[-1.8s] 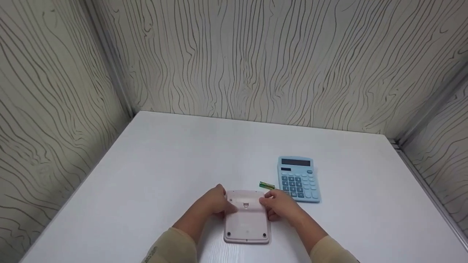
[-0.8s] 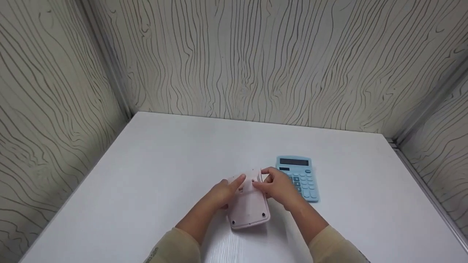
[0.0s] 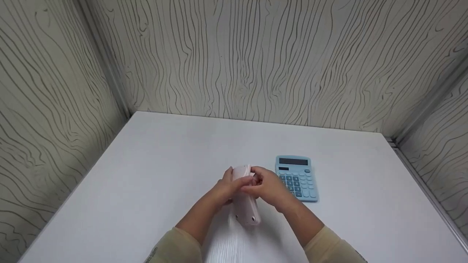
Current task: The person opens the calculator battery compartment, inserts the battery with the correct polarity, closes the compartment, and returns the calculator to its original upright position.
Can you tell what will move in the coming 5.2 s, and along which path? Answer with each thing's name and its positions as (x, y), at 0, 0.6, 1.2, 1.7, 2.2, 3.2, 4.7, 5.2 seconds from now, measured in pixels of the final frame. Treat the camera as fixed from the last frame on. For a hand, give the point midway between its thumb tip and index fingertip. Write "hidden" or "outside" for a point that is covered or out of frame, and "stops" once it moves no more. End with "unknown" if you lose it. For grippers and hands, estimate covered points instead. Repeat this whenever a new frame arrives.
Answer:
pink calculator: (245, 196) (248, 183) (244, 181) (239, 176) (238, 174) (223, 176) (221, 172) (221, 172)
left hand: (247, 179) (246, 166) (241, 165) (233, 165) (224, 168) (211, 175) (209, 173) (209, 166)
right hand: (248, 185) (260, 180) (255, 193) (255, 192) (261, 189) (239, 193) (239, 188) (240, 185)

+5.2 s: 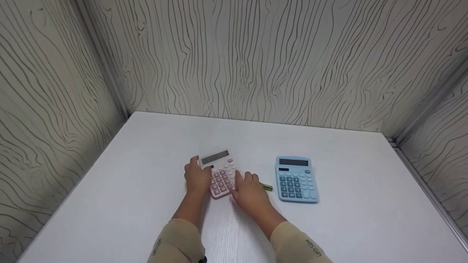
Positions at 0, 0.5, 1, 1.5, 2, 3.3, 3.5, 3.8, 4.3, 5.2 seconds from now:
blue calculator: (296, 179) (296, 179) (296, 179) (296, 179) (297, 180) (298, 174) (294, 173) (286, 172) (276, 172) (253, 172)
left hand: (209, 167) (231, 162) (260, 165) (282, 174) (295, 182) (291, 178) (283, 176) (277, 178) (264, 175) (253, 174)
right hand: (240, 187) (271, 175) (303, 173) (319, 182) (316, 185) (319, 179) (315, 176) (308, 174) (302, 175) (271, 173)

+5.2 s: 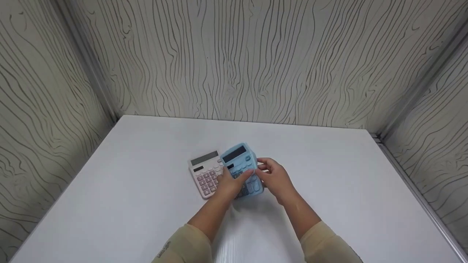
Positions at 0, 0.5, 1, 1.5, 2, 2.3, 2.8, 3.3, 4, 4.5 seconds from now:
blue calculator: (242, 170) (237, 172) (242, 172) (243, 174) (249, 180) (252, 181) (251, 189) (247, 201) (247, 213) (247, 215)
blue battery cover: hidden hidden hidden (246, 163) (250, 165) (253, 167) (250, 178) (247, 190) (247, 199) (246, 201)
left hand: (243, 173) (241, 168) (248, 167) (244, 169) (243, 167) (243, 167) (240, 177) (237, 189) (239, 205) (238, 209)
right hand: (260, 171) (248, 173) (256, 172) (257, 173) (263, 170) (266, 170) (265, 180) (262, 193) (262, 206) (262, 207)

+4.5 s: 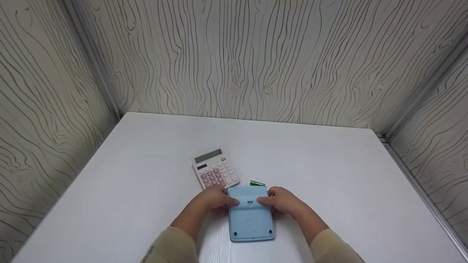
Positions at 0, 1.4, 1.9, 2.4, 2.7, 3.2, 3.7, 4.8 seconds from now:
blue battery cover: (249, 199) (247, 199) (247, 199) (245, 198) (244, 198) (243, 195) (243, 192) (269, 188)
right hand: (265, 205) (267, 202) (255, 203) (251, 206) (252, 206) (251, 203) (253, 203) (278, 195)

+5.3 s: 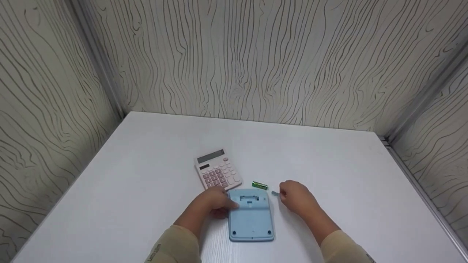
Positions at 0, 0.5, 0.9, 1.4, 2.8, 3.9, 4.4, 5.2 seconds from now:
green battery: (260, 186) (260, 186) (260, 186) (260, 186) (256, 183) (259, 180) (255, 182) (249, 191)
right hand: (287, 202) (284, 208) (282, 208) (272, 195) (262, 191) (263, 187) (258, 189) (251, 198)

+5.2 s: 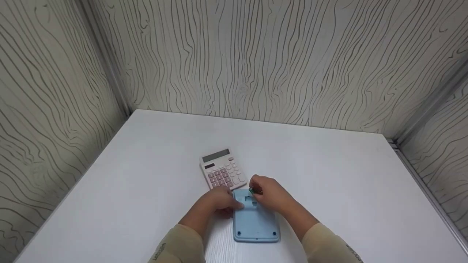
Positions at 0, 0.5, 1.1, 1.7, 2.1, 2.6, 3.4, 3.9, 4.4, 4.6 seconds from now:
green battery: (254, 191) (252, 195) (250, 198) (250, 199) (250, 200) (250, 200) (251, 199) stops
right hand: (257, 198) (253, 203) (252, 206) (253, 206) (252, 206) (255, 206) (258, 206) (265, 201) (282, 201) (285, 205)

